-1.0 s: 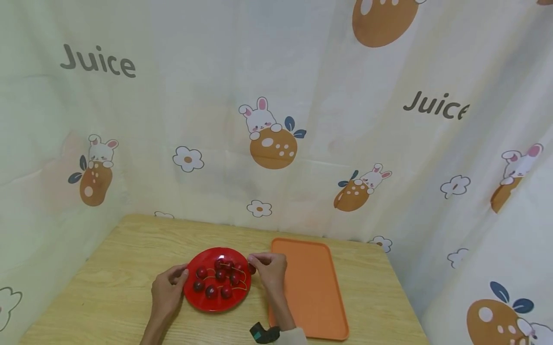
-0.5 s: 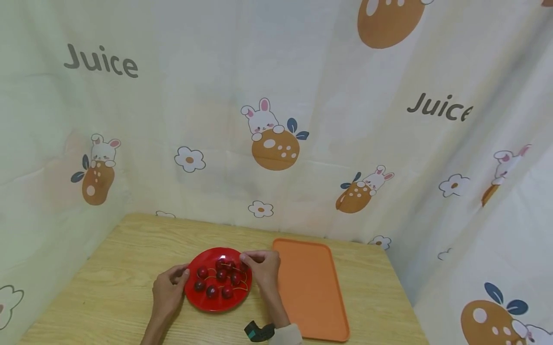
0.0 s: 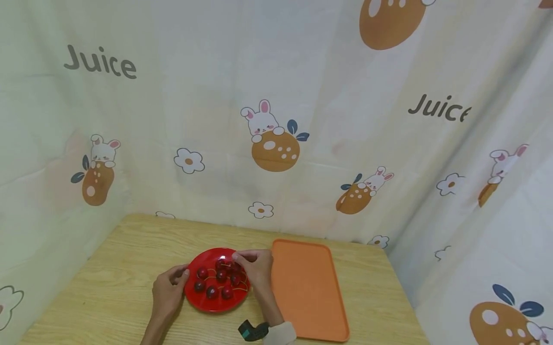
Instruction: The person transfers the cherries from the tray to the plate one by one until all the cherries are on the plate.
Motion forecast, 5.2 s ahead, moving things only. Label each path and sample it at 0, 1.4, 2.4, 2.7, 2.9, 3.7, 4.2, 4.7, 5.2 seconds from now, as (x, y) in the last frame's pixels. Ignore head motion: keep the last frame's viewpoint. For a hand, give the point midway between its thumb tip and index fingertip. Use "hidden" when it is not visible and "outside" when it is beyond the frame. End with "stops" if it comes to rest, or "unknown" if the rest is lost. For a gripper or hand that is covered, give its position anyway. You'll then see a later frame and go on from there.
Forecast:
dark red cherry with stem: (237, 267) (220, 266) (219, 267) (217, 266) (216, 265) (211, 266) stops
right hand: (245, 251) (234, 251) (228, 249) (226, 249) (225, 248) (222, 253) (221, 254) (225, 257) (229, 259)

